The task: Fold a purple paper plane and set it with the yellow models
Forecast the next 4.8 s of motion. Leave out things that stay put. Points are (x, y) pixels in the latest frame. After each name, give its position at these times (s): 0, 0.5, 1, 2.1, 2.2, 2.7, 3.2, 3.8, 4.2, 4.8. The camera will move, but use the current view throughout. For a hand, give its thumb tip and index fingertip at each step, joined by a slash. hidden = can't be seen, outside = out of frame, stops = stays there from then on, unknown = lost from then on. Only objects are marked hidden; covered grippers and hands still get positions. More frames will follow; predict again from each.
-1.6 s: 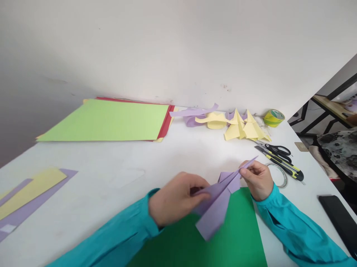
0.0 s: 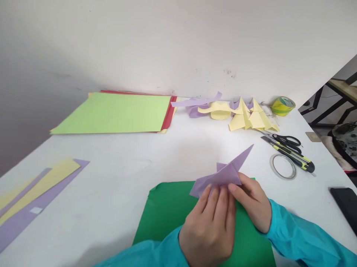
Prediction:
purple paper plane: (221, 177) (248, 223) (251, 210) (244, 204) (242, 202) (237, 200) (232, 195) stops
left hand: (234, 213)/(235, 197) (226, 180)/(222, 170) (217, 188)/(223, 182) (239, 226)/(234, 198) (238, 225)/(232, 197) (236, 222)/(230, 196) (228, 211)/(222, 188) (211, 175)/(211, 176) (219, 182)/(214, 187) (213, 181)/(210, 183)
right hand: (229, 184)/(222, 185) (234, 203)/(252, 205) (239, 197)/(235, 191) (238, 188)/(243, 190) (236, 187)/(240, 190) (240, 190)/(237, 193) (239, 204)/(233, 197) (237, 206)/(232, 200) (236, 203)/(231, 198) (234, 210)/(231, 199)

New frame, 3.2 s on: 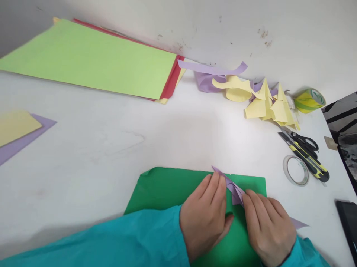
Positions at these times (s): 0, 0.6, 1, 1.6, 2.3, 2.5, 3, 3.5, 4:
purple paper plane: (241, 197) (239, 194) (238, 195) (239, 196) (267, 214) (271, 214) (270, 215) (256, 206) (246, 201)
left hand: (235, 214)/(229, 186) (220, 169)/(219, 169) (229, 180)/(220, 182) (223, 177)/(217, 177) (239, 204)/(237, 204) (236, 199)/(237, 200) (236, 202)/(232, 203) (238, 206)/(240, 201) (237, 208)/(238, 201)
right hand: (250, 210)/(242, 199) (247, 212)/(239, 201) (246, 208)/(239, 199) (243, 215)/(239, 200) (241, 227)/(237, 203) (248, 228)/(240, 205) (243, 229)/(238, 202) (262, 239)/(253, 217) (249, 227)/(245, 208)

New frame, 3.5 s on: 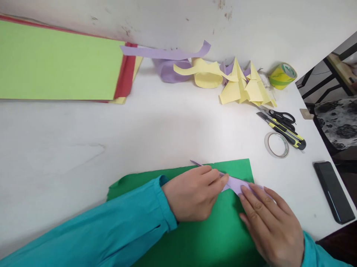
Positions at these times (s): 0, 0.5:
purple paper plane: (241, 186) (232, 184)
right hand: (249, 214)/(239, 197) (238, 207)/(232, 191)

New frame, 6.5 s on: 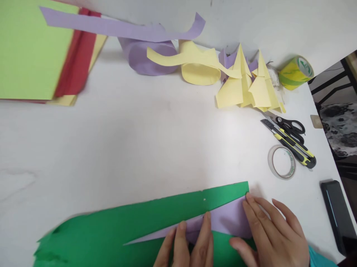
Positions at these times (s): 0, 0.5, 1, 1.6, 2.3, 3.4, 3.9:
purple paper plane: (220, 221) (211, 222) (207, 220) (201, 224) (199, 227) (206, 225) (205, 224)
right hand: (237, 238)/(242, 205) outside/(207, 222) outside/(205, 225) (205, 250)/(199, 229) (205, 251)/(198, 236) outside/(196, 233) (205, 266)/(198, 232)

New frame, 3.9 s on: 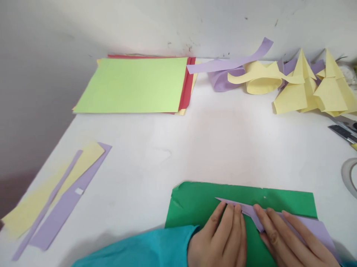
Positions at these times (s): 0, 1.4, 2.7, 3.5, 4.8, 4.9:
purple paper plane: (268, 217) (269, 218) (273, 221) (278, 224) stops
left hand: (241, 233)/(243, 218) (231, 236)/(235, 218) (217, 205)/(217, 201) (224, 219)/(218, 212) (226, 217)/(223, 206) (226, 220)/(223, 207)
right hand: (275, 252)/(259, 223) (264, 235)/(251, 222) (260, 235)/(249, 222) (255, 236)/(252, 224) stops

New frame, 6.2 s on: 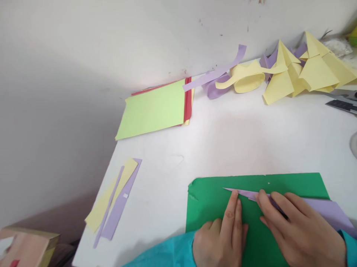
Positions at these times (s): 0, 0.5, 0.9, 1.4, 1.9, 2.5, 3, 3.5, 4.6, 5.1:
purple paper plane: (279, 205) (283, 205) (284, 205) (283, 203) (285, 204) (286, 203) (286, 200) stops
left hand: (243, 224)/(239, 203) (249, 220)/(246, 194) (241, 210)/(246, 192) (244, 213)/(245, 197) (235, 215)/(235, 201) (236, 214)/(236, 198) (239, 214)/(238, 196) (240, 213)/(234, 194) (240, 212)/(233, 193) (239, 213)/(238, 195)
right hand: (270, 221)/(257, 208) (267, 222)/(256, 209) (262, 212)/(253, 203) (262, 214)/(249, 195) (255, 218)/(249, 198) (264, 219)/(253, 202) (260, 214)/(252, 199) stops

